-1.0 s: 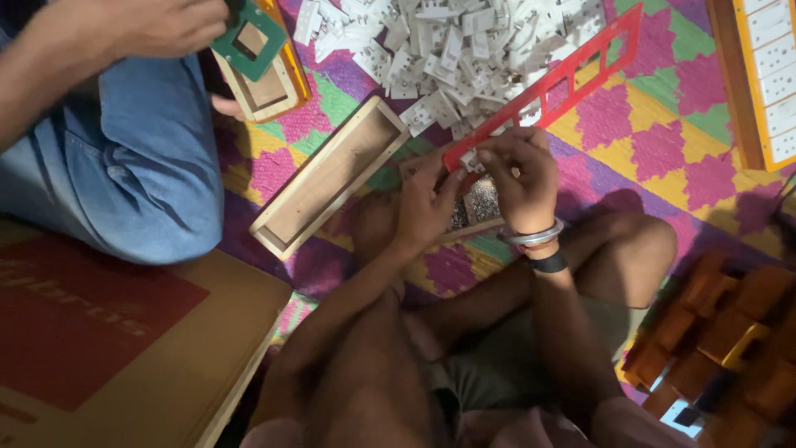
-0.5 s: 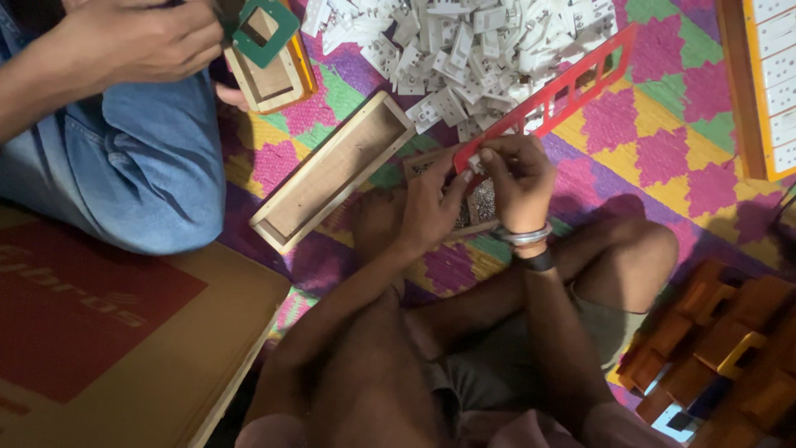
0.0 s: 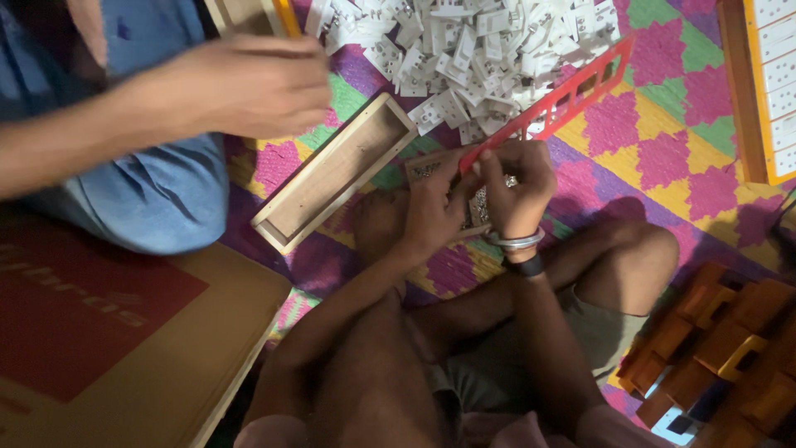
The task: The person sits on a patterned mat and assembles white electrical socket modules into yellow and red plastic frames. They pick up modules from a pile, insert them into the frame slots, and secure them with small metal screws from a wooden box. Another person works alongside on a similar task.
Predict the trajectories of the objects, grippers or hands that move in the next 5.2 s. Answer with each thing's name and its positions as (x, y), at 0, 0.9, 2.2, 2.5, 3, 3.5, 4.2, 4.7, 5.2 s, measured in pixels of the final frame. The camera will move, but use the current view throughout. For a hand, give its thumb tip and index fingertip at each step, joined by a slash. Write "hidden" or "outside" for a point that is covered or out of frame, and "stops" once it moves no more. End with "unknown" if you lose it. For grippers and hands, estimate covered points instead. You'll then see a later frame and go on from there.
red plastic slotted frame: (550, 107) (562, 106) (530, 170) (526, 163) (549, 150) (536, 160) (521, 160) (528, 155) (542, 153)
white socket module: (482, 166) (491, 167) (454, 198) (452, 196) (454, 182) (454, 193) stops
narrow white switch module: hidden hidden hidden hidden hidden (513, 62) (536, 144) (501, 170) (488, 175)
left hand: (469, 175)/(472, 146) (481, 178)/(487, 144) (445, 213)/(450, 162) (447, 211)/(449, 157) (469, 204)/(457, 147) (452, 212)/(453, 153) (454, 214)/(448, 159) (458, 215)/(448, 159) (461, 210)/(455, 150)
right hand: (487, 152)/(497, 157) (507, 150)/(526, 154) (507, 55)/(477, 42) (499, 59)/(506, 23) (466, 188)/(483, 167) (502, 67)/(509, 48) (564, 149)/(530, 132) (522, 190)/(521, 178) (491, 205)/(490, 192)

